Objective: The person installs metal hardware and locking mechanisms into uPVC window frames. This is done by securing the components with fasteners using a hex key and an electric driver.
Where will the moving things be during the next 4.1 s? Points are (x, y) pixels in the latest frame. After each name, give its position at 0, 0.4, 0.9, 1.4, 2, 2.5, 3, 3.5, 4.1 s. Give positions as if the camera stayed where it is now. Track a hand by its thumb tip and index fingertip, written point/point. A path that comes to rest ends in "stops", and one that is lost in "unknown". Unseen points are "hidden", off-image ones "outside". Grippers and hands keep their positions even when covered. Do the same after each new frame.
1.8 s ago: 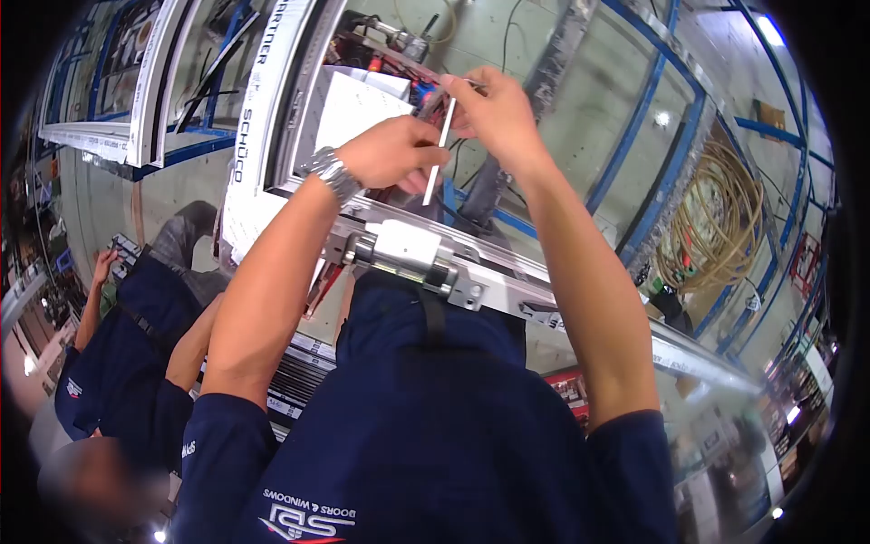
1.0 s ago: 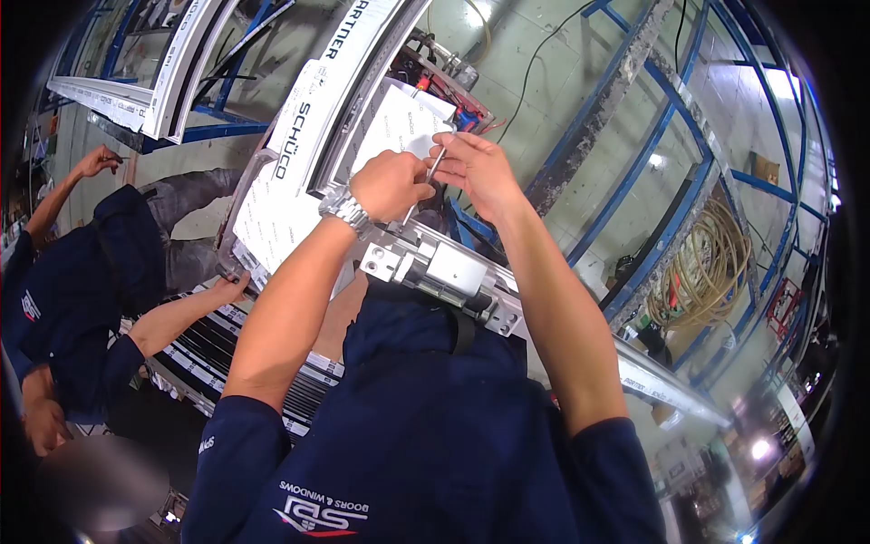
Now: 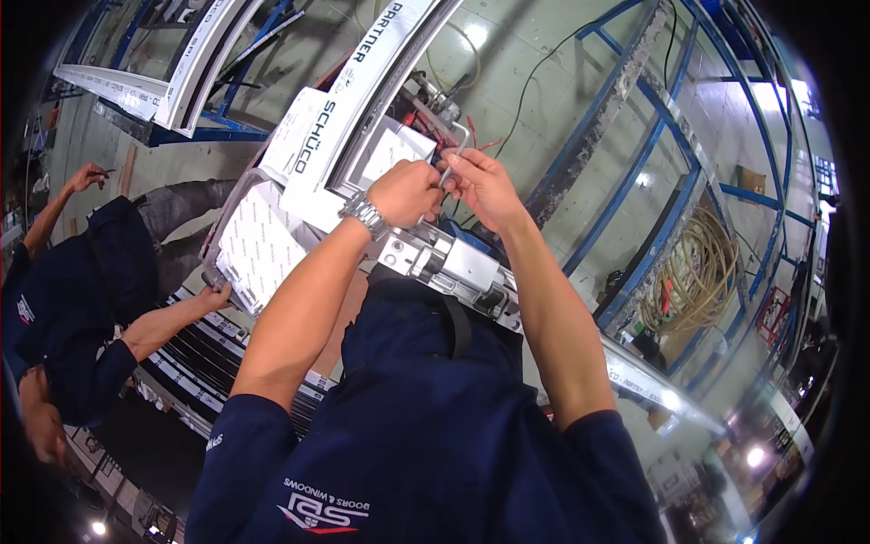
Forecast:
right hand: (452, 155)/(446, 159) (453, 153)/(451, 160) (446, 162)/(442, 165) (477, 142)/(466, 138) (458, 133)/(461, 136) (467, 131)/(455, 134) (456, 139)/(479, 155) (455, 135)/(476, 159) (470, 131)/(458, 143)

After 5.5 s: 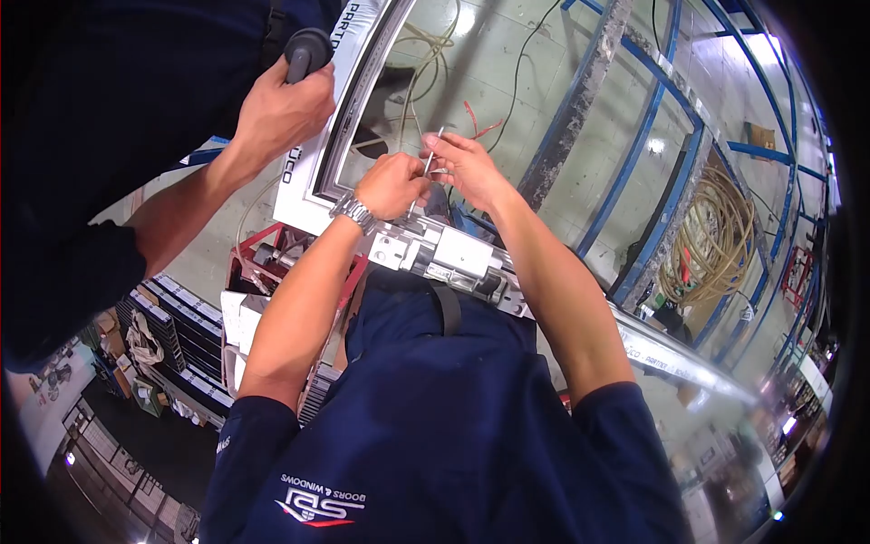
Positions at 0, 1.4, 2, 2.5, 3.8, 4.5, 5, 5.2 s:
silver L-shaped hex key: (428, 163) hidden (431, 162) (429, 166) (310, 340) hidden hidden hidden
left hand: (429, 182)/(420, 188) (424, 192)/(423, 199) (427, 187)/(421, 199) (425, 185)/(417, 200) (307, 345)/(312, 340) (268, 382)/(272, 378) (256, 376)/(260, 377) (227, 354)/(215, 352)
right hand: (429, 137)/(425, 144) (422, 128)/(443, 130) (428, 117)/(436, 129) (427, 117)/(434, 133) (493, 303)/(502, 279) (495, 299)/(504, 271) (499, 300)/(511, 271) (494, 315)/(520, 285)

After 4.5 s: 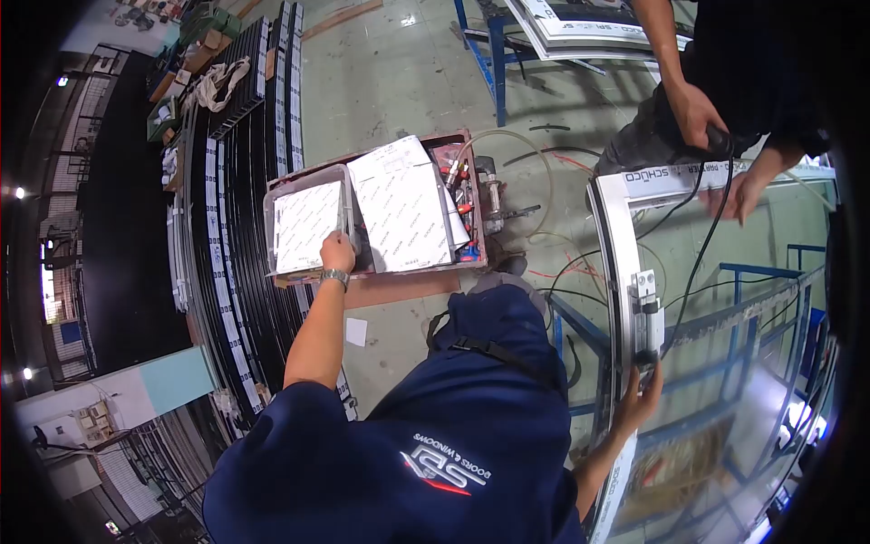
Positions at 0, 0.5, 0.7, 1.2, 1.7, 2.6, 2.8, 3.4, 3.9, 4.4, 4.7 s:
silver metal hinge assembly: (648, 320) (648, 320) (648, 320) (647, 331) (644, 331) (635, 324) (631, 321) (635, 323) stops
left hand: (343, 233)/(345, 235) (319, 215)/(316, 220) (365, 171)/(354, 155) (648, 283)/(669, 289) (636, 284)/(658, 292) (672, 303)/(652, 296) (664, 298)/(645, 291) (663, 309)/(653, 301) (631, 303)/(670, 299) (635, 302)/(648, 292) (666, 313)/(663, 301)
right hand: (637, 370)/(659, 359) (635, 373)/(659, 363) (630, 378)/(658, 374) (639, 390)/(660, 372) (641, 390)/(658, 375) (664, 354)/(658, 346) (662, 350)/(654, 338) (662, 351)/(652, 341) stops

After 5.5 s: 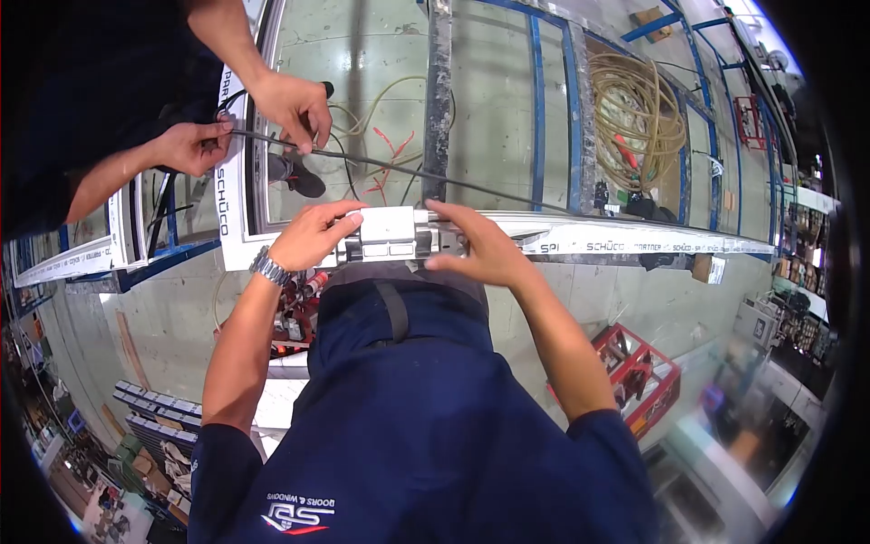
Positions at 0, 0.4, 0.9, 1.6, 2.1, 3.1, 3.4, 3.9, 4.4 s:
silver metal hinge assembly: (389, 234) (393, 230) (432, 220) (431, 212) (433, 202) (385, 231) (385, 236) (387, 232) (381, 219)
left hand: (359, 216)/(361, 212) (372, 213)/(371, 209) (424, 225)/(419, 208) (427, 223)/(425, 206) (437, 211)/(441, 200) (315, 245)/(325, 216) (345, 246)/(354, 213) (337, 197)/(353, 206) (358, 221)/(357, 192)
right hand: (431, 255)/(433, 205) (461, 267)/(455, 228) (461, 258)/(453, 231) (463, 239)/(455, 225) (460, 240)/(453, 223) (456, 237)/(451, 220) (457, 237)/(453, 221) (456, 201)/(455, 212) (406, 226)/(419, 197)

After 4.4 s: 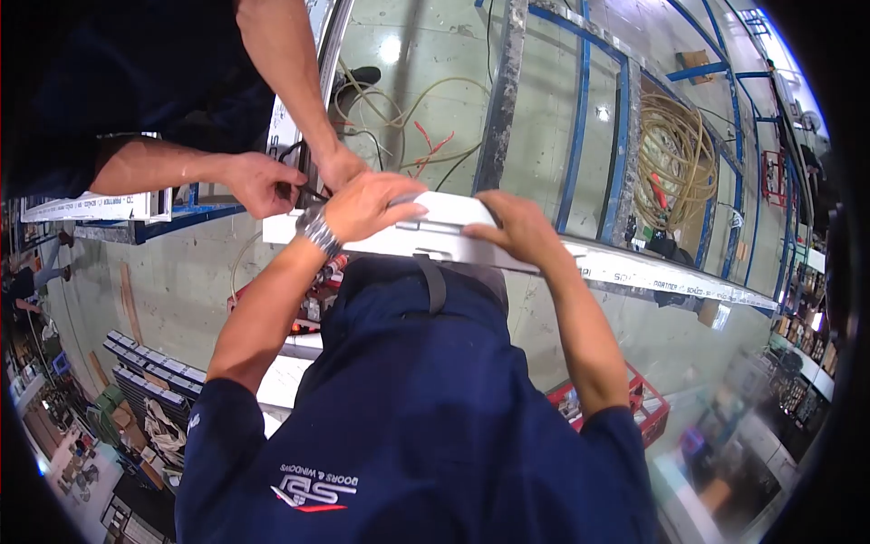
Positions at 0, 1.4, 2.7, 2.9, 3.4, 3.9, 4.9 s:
left hand: (421, 217)/(421, 188) (398, 252)/(388, 209) (396, 235)/(404, 200) (410, 234)/(418, 203) (411, 173)/(413, 206) (409, 243)/(412, 205) (409, 243)/(418, 202)
right hand: (466, 230)/(479, 204) (467, 265)/(477, 230) (478, 276)/(492, 227) (478, 275)/(492, 224) (453, 241)/(472, 205) (441, 246)/(468, 214) (442, 253)/(466, 211)

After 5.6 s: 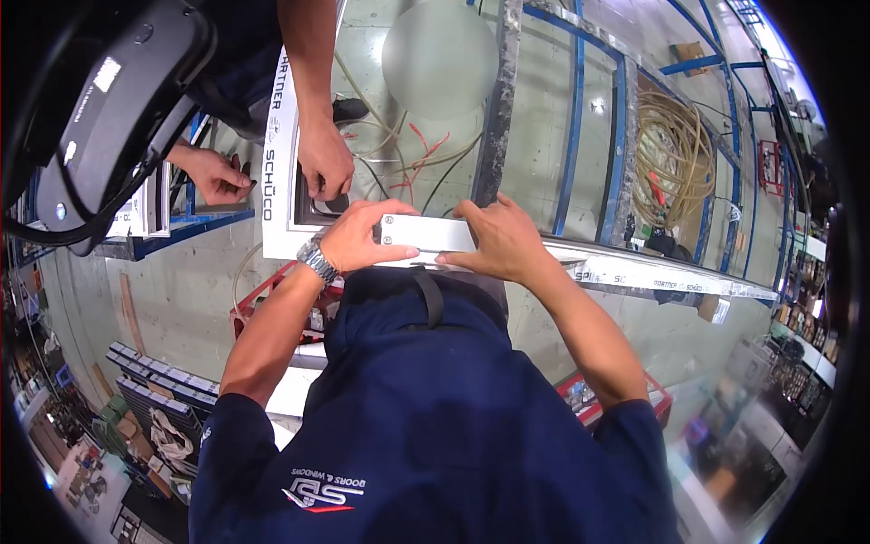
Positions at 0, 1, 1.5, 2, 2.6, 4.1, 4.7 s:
silver metal hinge assembly: (428, 234) (435, 234) (431, 232) (431, 232) (439, 235) (443, 221) (442, 212)
left hand: (409, 256)/(411, 220) (413, 254)/(409, 221) (410, 251)/(409, 217) (421, 252)/(412, 216) (413, 254)/(410, 218) (420, 242)/(402, 208) (411, 190)/(392, 192)
right hand: (443, 262)/(464, 219) (460, 267)/(471, 231) (445, 262)/(468, 226) (444, 258)/(465, 224) (459, 264)/(469, 203) (485, 241)/(490, 207) (479, 214)/(486, 196)

